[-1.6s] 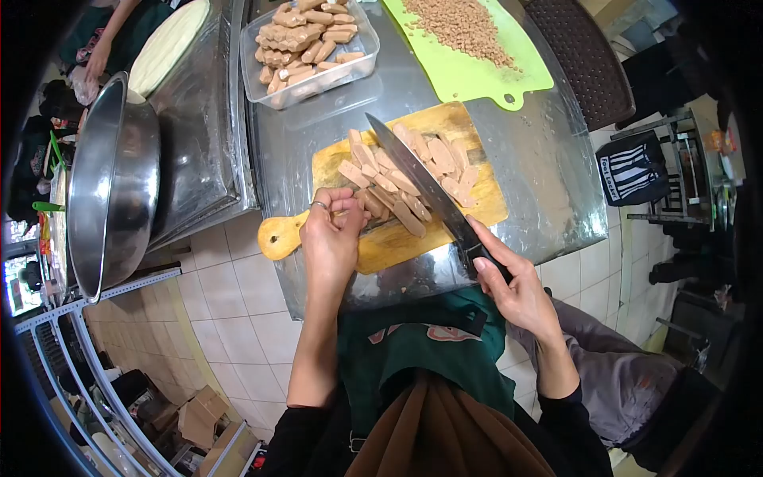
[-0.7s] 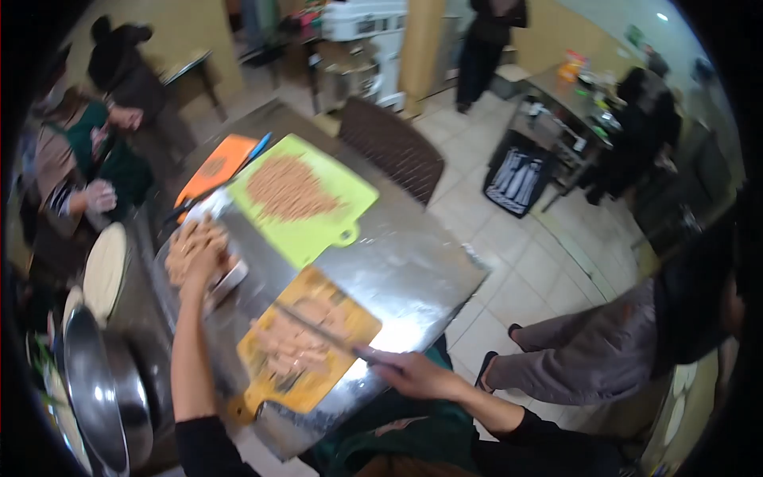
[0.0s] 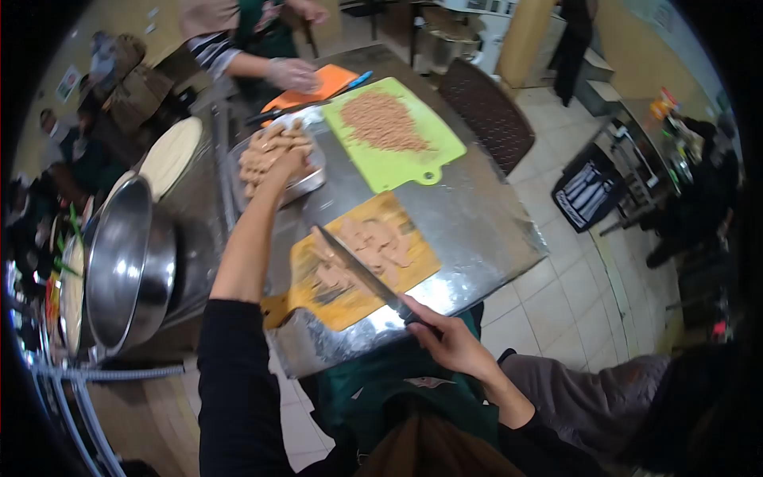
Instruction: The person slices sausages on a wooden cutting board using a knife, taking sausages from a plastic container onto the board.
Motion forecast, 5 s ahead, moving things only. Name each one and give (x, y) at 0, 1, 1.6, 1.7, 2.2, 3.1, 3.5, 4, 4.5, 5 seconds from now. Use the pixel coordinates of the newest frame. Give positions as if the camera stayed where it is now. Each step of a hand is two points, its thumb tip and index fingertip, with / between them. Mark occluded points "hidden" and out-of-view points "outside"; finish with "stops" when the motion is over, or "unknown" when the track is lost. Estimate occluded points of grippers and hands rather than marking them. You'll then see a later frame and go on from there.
large black-handled knife: (372, 281) (357, 293) (379, 266) (380, 266) (397, 261) (436, 250) (432, 255) (373, 310) (364, 309) (364, 319)
short pinkish sausage: hidden (305, 276) (334, 291) (334, 291) (334, 291) (334, 291) (334, 291) (329, 292) stops
left hand: (313, 175)/(300, 168) (303, 266)/(301, 261) (323, 277)/(317, 270) (326, 275)/(320, 270) (317, 274)/(311, 271) (378, 143)/(375, 138) (359, 142)/(359, 139) (322, 297)/(317, 293) stops
right hand: (414, 330)/(403, 295) (404, 330)/(387, 296) (419, 313)/(408, 278) (419, 313)/(408, 278) (435, 309)/(425, 273) (465, 308)/(462, 270) (463, 315)/(459, 279) (424, 359)/(407, 323) (415, 353)/(393, 319) (426, 365)/(392, 326)

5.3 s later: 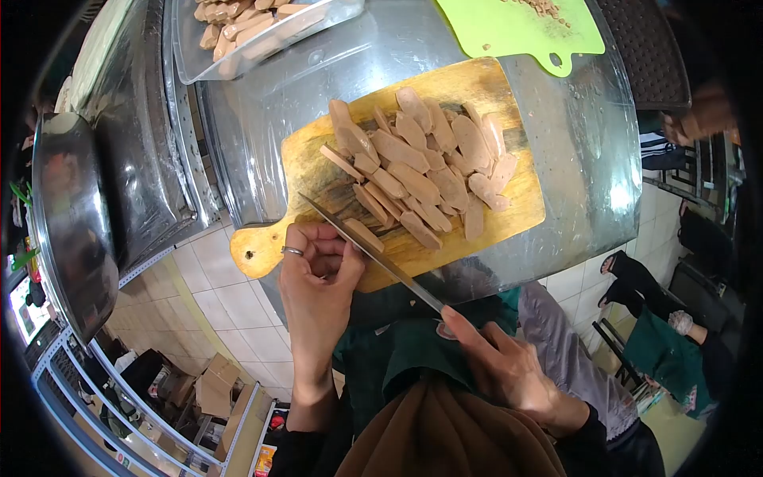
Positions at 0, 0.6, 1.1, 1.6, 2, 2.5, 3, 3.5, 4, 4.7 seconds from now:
large black-handled knife: (393, 270) (363, 239) (398, 260) (404, 271) (403, 272) (369, 244) (357, 235) (381, 250) (397, 230) (499, 179)
left hand: (354, 240)/(338, 235) (357, 241)/(338, 235) (353, 239)/(336, 234) (350, 241)/(340, 237) (348, 241)/(340, 234) (347, 241)/(339, 235) (346, 243)/(339, 238) (348, 240)/(340, 236) (350, 206)/(336, 194) (285, 7)/outside
right hand: (473, 361)/(448, 311) (446, 330)/(414, 279) (468, 341)/(451, 294) (476, 353)/(457, 310) (475, 358)/(455, 313) (446, 333)/(423, 281) (432, 320)/(410, 270) (449, 330)/(431, 284) (452, 298)/(435, 242) (530, 280)/(530, 216)

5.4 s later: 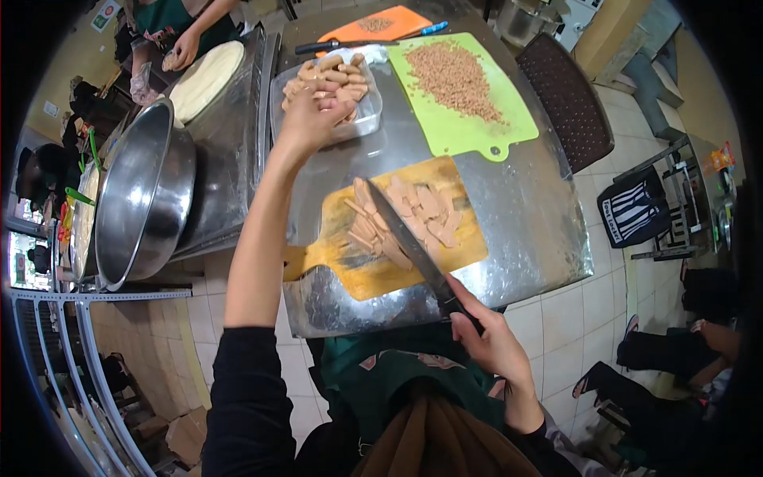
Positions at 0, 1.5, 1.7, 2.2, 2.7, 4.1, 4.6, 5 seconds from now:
large black-handled knife: (417, 254) (374, 280) (374, 282) (366, 277) (355, 260) (353, 260) (356, 260) (367, 265)
short pinkish sausage: (347, 112) (352, 261) stops
left hand: (351, 106)/(337, 94) (348, 261)/(342, 256) stops
right hand: (454, 319)/(450, 277) (428, 346)/(405, 301) (427, 349)/(404, 302) (422, 347)/(396, 294) (406, 327)/(383, 279) (406, 324)/(383, 278) (401, 323)/(382, 280) (423, 315)/(395, 282)

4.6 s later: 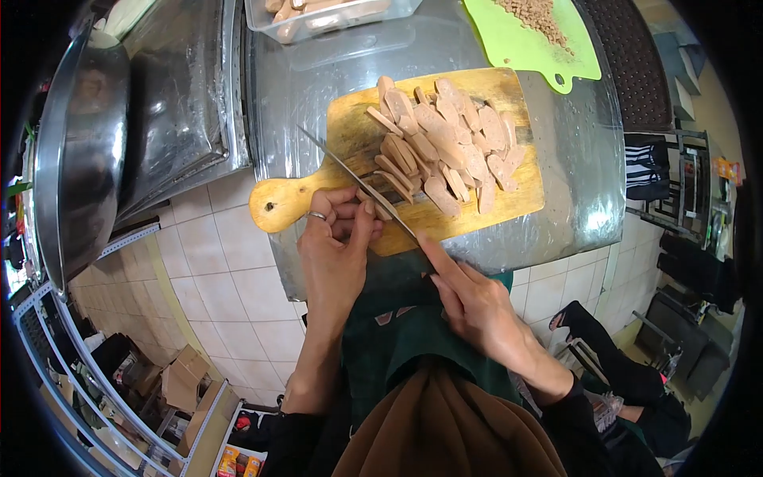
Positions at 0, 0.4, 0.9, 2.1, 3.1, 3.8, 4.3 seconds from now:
large black-handled knife: (380, 200) (398, 209) (449, 183) (447, 213) (403, 210) (413, 232) (406, 235)
short pinkish sausage: (376, 205) (370, 205) (374, 151) hidden hidden hidden hidden
short pinkish sausage: hidden hidden hidden outside (369, 197) stops
left hand: (367, 202)/(358, 196) (369, 198)/(360, 193) (365, 142)/(354, 131) outside (368, 198)/(353, 185) (363, 200)/(352, 186) (362, 201)/(352, 187)
right hand: (442, 290)/(426, 236) (468, 278)/(443, 240) (491, 258)/(481, 200) (484, 290)/(485, 234) (457, 292)/(449, 237) (479, 331)/(466, 270) (478, 338)/(458, 270)

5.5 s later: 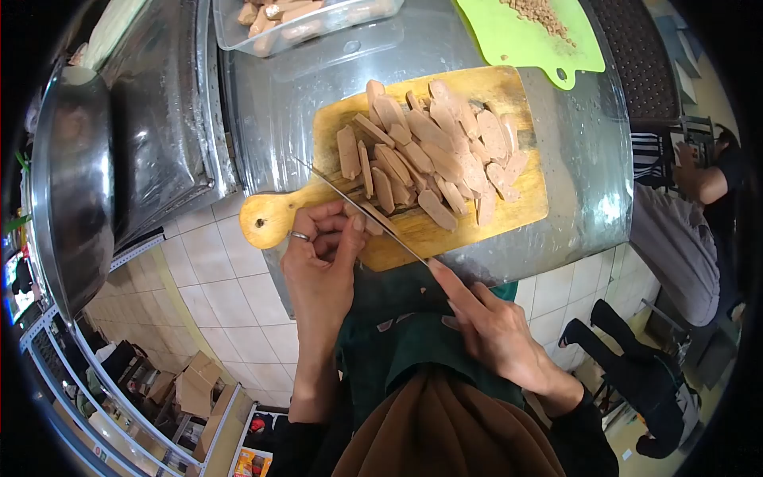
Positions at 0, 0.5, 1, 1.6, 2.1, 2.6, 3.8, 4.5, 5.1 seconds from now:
large black-handled knife: (385, 228) (402, 239) (396, 241) (367, 214) (388, 226) (427, 222) (461, 224) (396, 218) (388, 220)
short pinkish sausage: (365, 219) (365, 219) (362, 220) (363, 220) (357, 220) (371, 194) hidden hidden hidden
short pinkish sausage: hidden hidden hidden hidden hidden hidden outside (337, 218) (365, 219)
left hand: (357, 217)/(345, 206) (356, 219)/(345, 209) (352, 221)/(343, 214) (353, 221)/(344, 213) (352, 218)/(344, 214) (357, 179)/(346, 174) outside (343, 230)/(324, 198) (368, 228)/(347, 207)
right hand: (461, 314)/(439, 264) (471, 321)/(459, 274) (471, 329)/(452, 273) (441, 297)/(420, 243) (469, 305)/(442, 261) (485, 284)/(463, 227) (503, 314)/(505, 259) (444, 301)/(441, 244) (452, 304)/(439, 252)

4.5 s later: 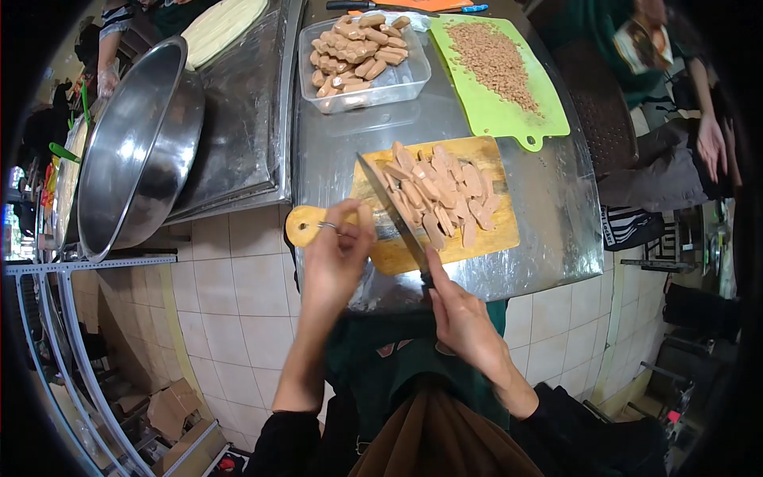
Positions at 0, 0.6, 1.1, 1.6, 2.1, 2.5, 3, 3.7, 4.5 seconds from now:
large black-handled knife: (404, 230) (398, 230) (413, 252) (413, 266) (390, 249) (389, 243) (404, 243) (410, 251) hidden
short pinkish sausage: (366, 221) (383, 229) (385, 229) (386, 231) (382, 233) (383, 235) (385, 232) (382, 233) hidden
left hand: (369, 228)/(359, 207) (385, 234)/(371, 221) (381, 232)/(372, 224) (379, 233)/(370, 229) (379, 235)/(369, 229) (380, 237)/(369, 229) (379, 231)/(370, 226) (377, 230)/(371, 226) unknown
right hand: (436, 299)/(434, 249) (442, 299)/(433, 253) (468, 320)/(454, 274) (477, 340)/(455, 284) (459, 323)/(431, 263) (454, 315)/(429, 256) (459, 305)/(440, 259) (465, 313)/(451, 272) unknown

